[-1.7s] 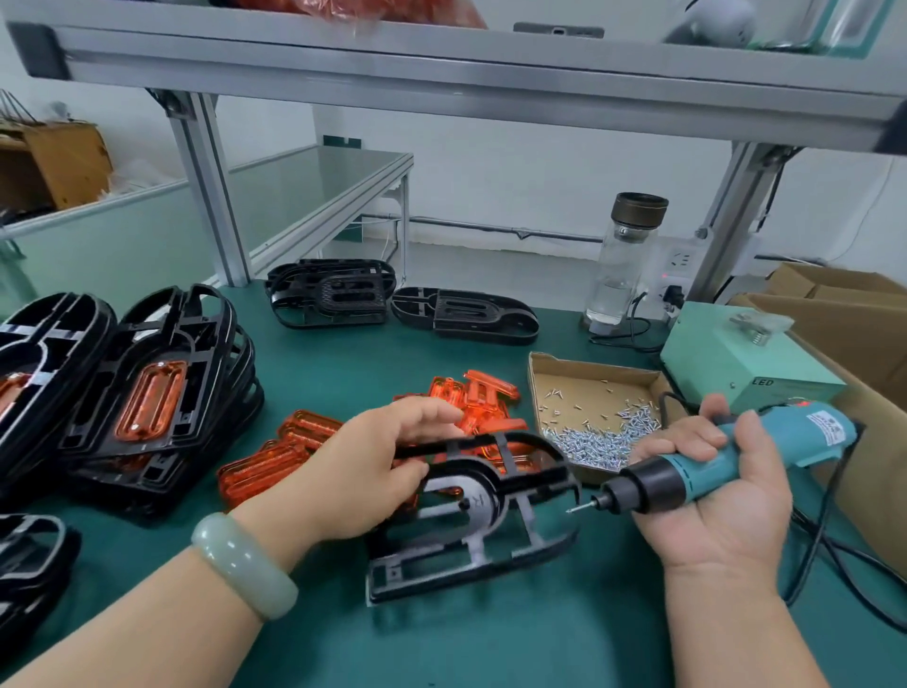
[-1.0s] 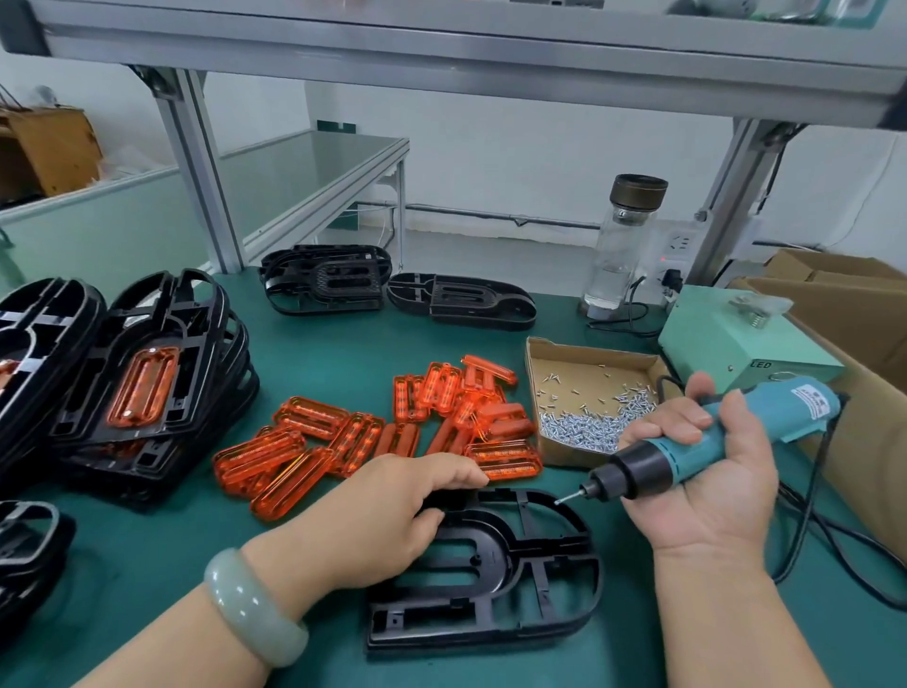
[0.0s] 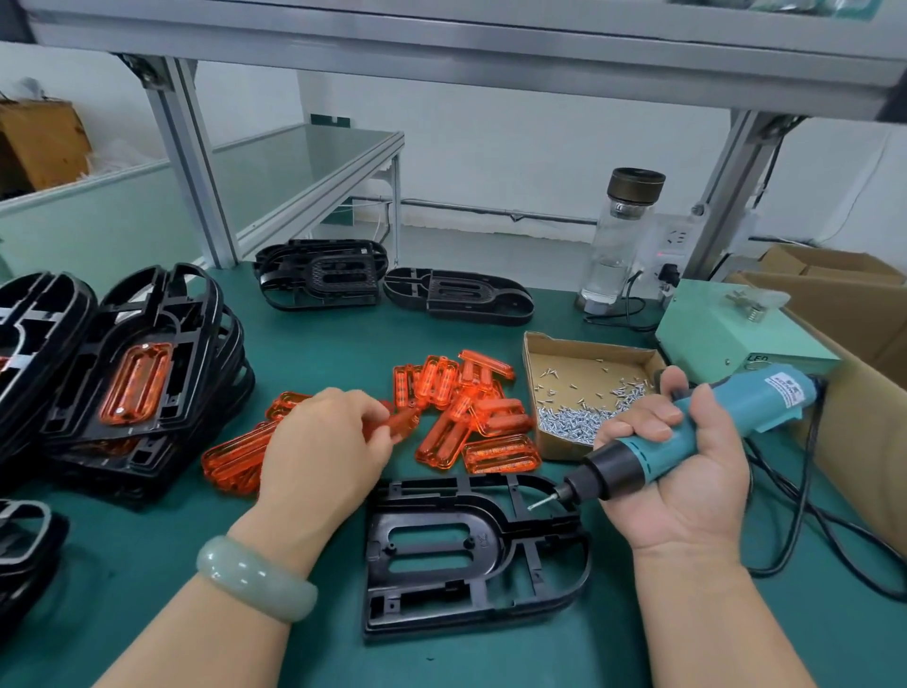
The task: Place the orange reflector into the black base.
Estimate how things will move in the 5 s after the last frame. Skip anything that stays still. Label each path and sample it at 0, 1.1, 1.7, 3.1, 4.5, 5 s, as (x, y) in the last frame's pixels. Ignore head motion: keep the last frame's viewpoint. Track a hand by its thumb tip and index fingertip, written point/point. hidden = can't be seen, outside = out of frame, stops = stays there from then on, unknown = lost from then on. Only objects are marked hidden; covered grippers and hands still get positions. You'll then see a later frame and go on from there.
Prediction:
teal electric screwdriver: (687, 436) (679, 436) stops
orange reflector: (393, 423) (423, 442) (431, 543) (457, 534) (486, 540) (486, 540)
left hand: (386, 416)/(388, 407) (399, 427)/(403, 427) (433, 514)/(426, 527) (475, 520)/(470, 506) (559, 405)/(558, 399) (568, 383)/(565, 389)
right hand: (692, 384)/(672, 373) (683, 386)/(664, 375) (682, 385)/(662, 375) (668, 385)/(654, 378) (677, 385)/(660, 374) (676, 385)/(657, 373)

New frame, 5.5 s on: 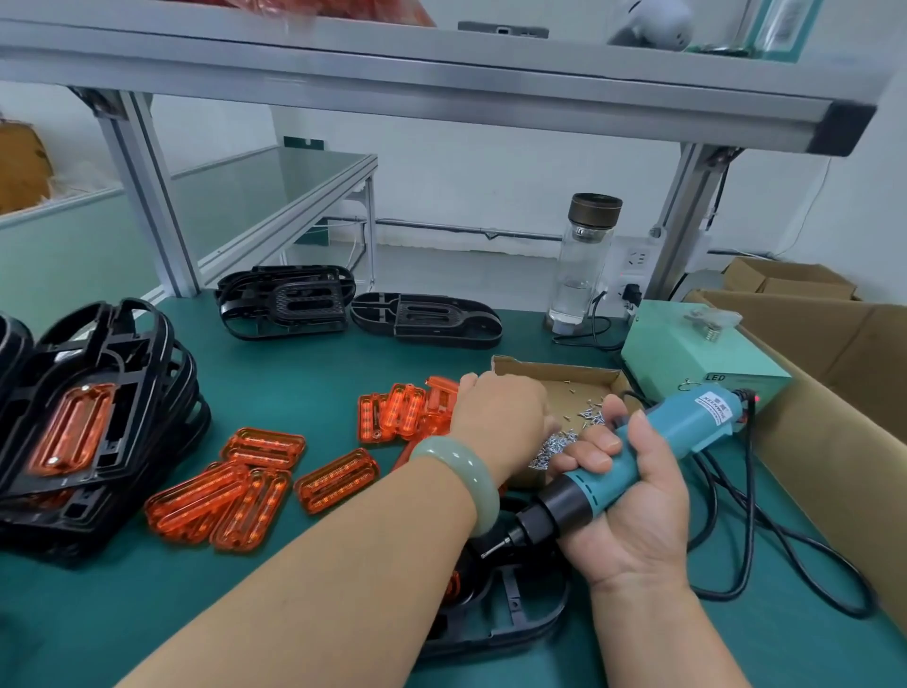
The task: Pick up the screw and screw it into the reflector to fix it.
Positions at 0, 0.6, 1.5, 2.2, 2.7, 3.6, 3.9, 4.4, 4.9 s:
teal electric screwdriver: (626, 464) (628, 460) (634, 475) (638, 476) (638, 479) (649, 477) (662, 473) (654, 454) (660, 432)
small silver screw: hidden hidden (475, 507) (478, 507) (480, 506) (473, 511) (479, 514) (471, 550) (482, 573)
left hand: (555, 405)/(541, 410) (474, 448)/(492, 443) (468, 505)/(478, 490) (466, 505)/(482, 494) (476, 511)/(486, 497) (418, 483)/(412, 501) (428, 546)/(434, 541) (454, 563)/(472, 542) (454, 559)/(474, 539)
right hand: (629, 410)/(610, 402) (630, 410)/(619, 403) (635, 416)/(632, 420) (633, 414)/(629, 427) (633, 415)/(632, 428) (635, 414)/(638, 432) (638, 409)/(643, 422) (611, 400)/(618, 408) (594, 410)/(600, 398)

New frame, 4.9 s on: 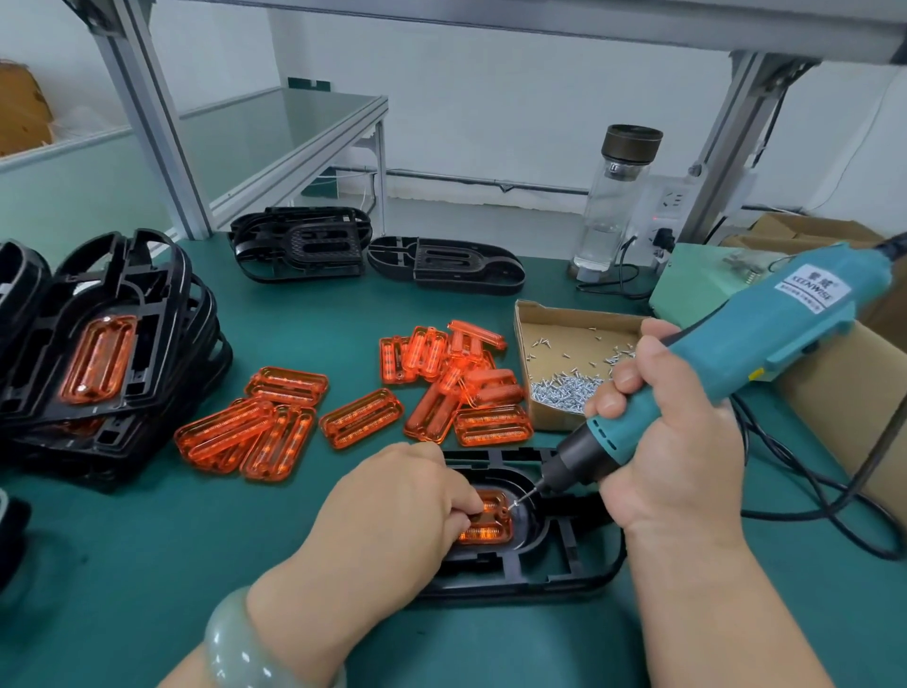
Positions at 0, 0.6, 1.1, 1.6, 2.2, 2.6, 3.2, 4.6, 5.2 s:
teal electric screwdriver: (709, 366) (703, 356) (697, 336) (657, 315) (652, 316) (682, 329) (708, 345) (715, 378) (707, 377)
left hand: (481, 493)/(500, 476) (480, 492)/(500, 473) (479, 492)/(502, 473) (479, 488)/(501, 473) (477, 487)/(496, 476) (477, 489)/(494, 472) (481, 486)/(498, 463) (560, 365)/(549, 355) (568, 349)/(567, 352)
right hand: (637, 344)/(642, 332) (616, 345)/(624, 329) (565, 367)/(575, 331) (536, 369)/(544, 334) (525, 375)/(541, 355) (554, 387)/(559, 343) (561, 402)/(565, 353) (654, 348)/(667, 333) (642, 349)/(654, 334)

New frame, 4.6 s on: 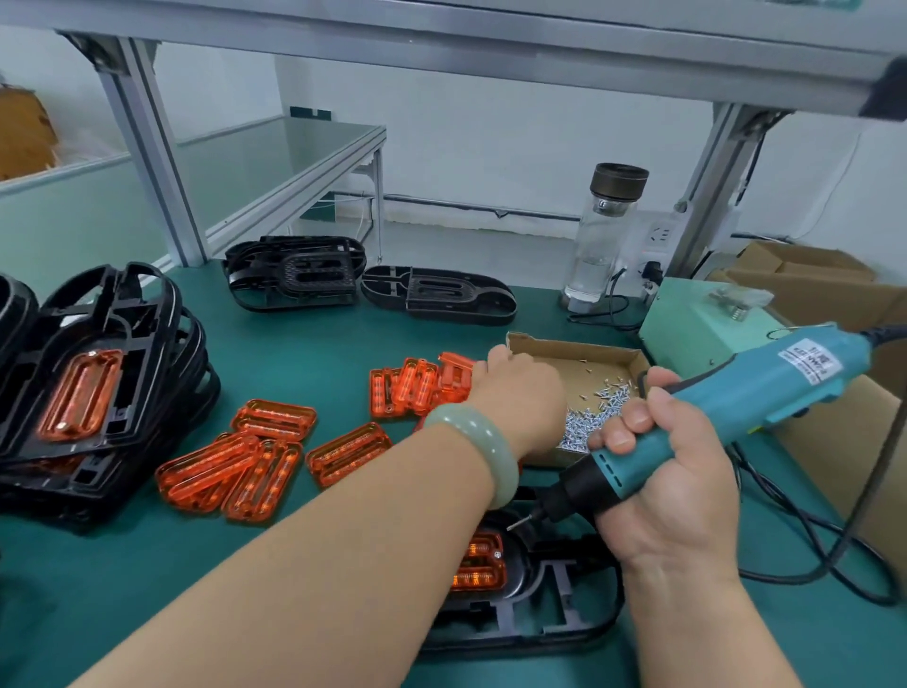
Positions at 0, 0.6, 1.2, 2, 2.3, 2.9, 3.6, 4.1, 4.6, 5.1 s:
teal electric screwdriver: (701, 420) (694, 419) (695, 422) (685, 450) (669, 451) (662, 454) (660, 452) (680, 445) (669, 444) (672, 448)
left hand: (551, 399)/(540, 388) (558, 383)/(557, 386) (470, 391)/(486, 393) (449, 481)/(463, 478) (469, 499)/(479, 505) (468, 496)/(490, 508) (481, 492)/(483, 511) (468, 486)/(475, 518) (464, 480)/(462, 526) (470, 480)/(476, 506)
right hand: (641, 388)/(653, 374) (629, 389)/(640, 375) (635, 388)/(649, 378) (658, 391)/(667, 394) (653, 391)/(659, 406) (648, 393)/(651, 407) (642, 388)/(645, 407) (645, 386)/(658, 393) (631, 386)/(643, 402) (634, 387)/(645, 405)

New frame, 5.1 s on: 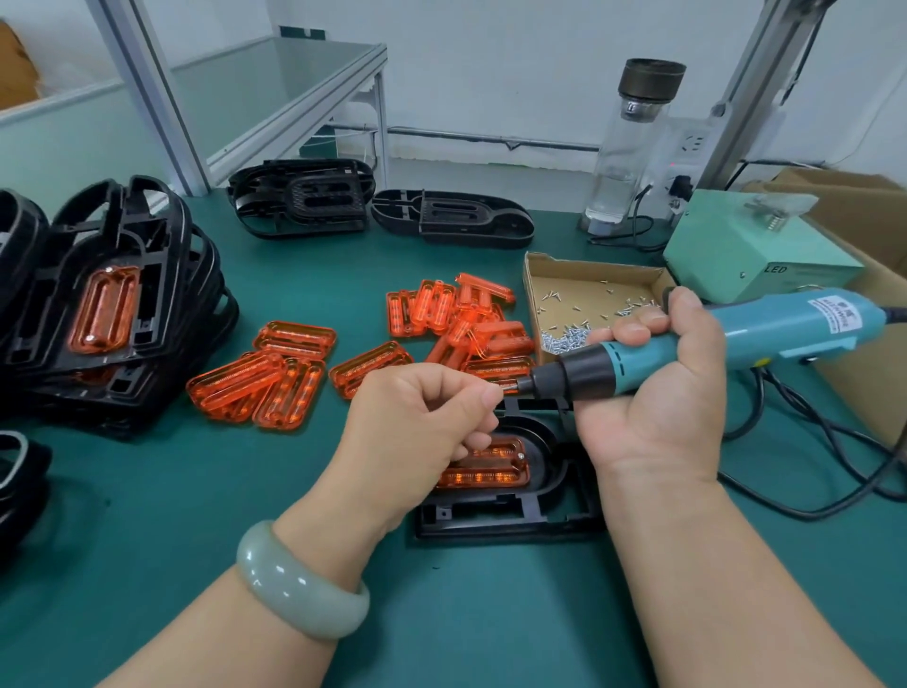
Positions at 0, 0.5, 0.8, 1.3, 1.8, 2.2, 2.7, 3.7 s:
teal electric screwdriver: (701, 348) (695, 337) (680, 331) (664, 312) (643, 267) (472, 211) (504, 217) (729, 272)
small silver screw: (503, 389) (482, 423) (464, 440) (449, 453) (441, 455) hidden hidden (441, 458)
left hand: (494, 384)/(501, 405) (448, 468)/(453, 427) (455, 483)/(461, 417) (455, 482)/(461, 427) (458, 481)/(460, 425) (456, 485)/(435, 465) (470, 481)/(449, 465) (471, 482)/(461, 441)
right hand: (665, 288)/(675, 306) (643, 287)/(656, 305) (611, 287)/(629, 297) (571, 297)/(588, 289) (518, 293)/(537, 271) (387, 300)/(392, 266) (402, 309)/(410, 289) (655, 237)/(677, 229)

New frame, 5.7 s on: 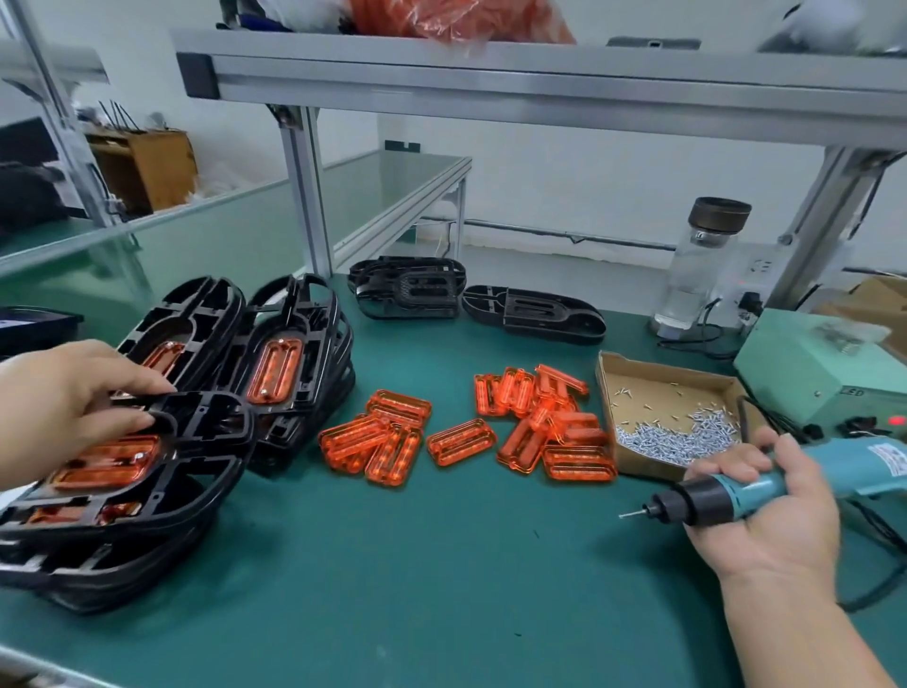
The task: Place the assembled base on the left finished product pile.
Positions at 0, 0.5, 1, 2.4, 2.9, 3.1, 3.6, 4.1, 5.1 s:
teal electric screwdriver: (779, 479) (780, 482) (776, 478) (737, 448) (736, 462) (737, 462) (756, 465) (780, 469) (794, 468)
black plastic base: (130, 465) (116, 476) (215, 424) stops
orange reflector: (103, 462) (84, 480) (91, 490) hidden hidden hidden hidden hidden hidden
black plastic base: (534, 311) (534, 311) (534, 311) (534, 311) (534, 322) (519, 332) (535, 338) (527, 389) (545, 546)
left hand: (146, 427)/(164, 403) (143, 422)/(164, 406) (191, 414)/(195, 402) (548, 348)/(533, 318) (523, 352)/(519, 346) (514, 346)/(525, 345) (511, 325)/(521, 334) (466, 321)/(482, 339) (517, 472)/(511, 474)
right hand: (774, 432)/(769, 439) (772, 430)/(767, 436) (768, 428)/(763, 435) (753, 407)/(728, 405) (731, 418)/(718, 410) (729, 417)/(717, 412) (743, 415)/(737, 410) (769, 417)/(766, 415) (798, 420)/(786, 413)

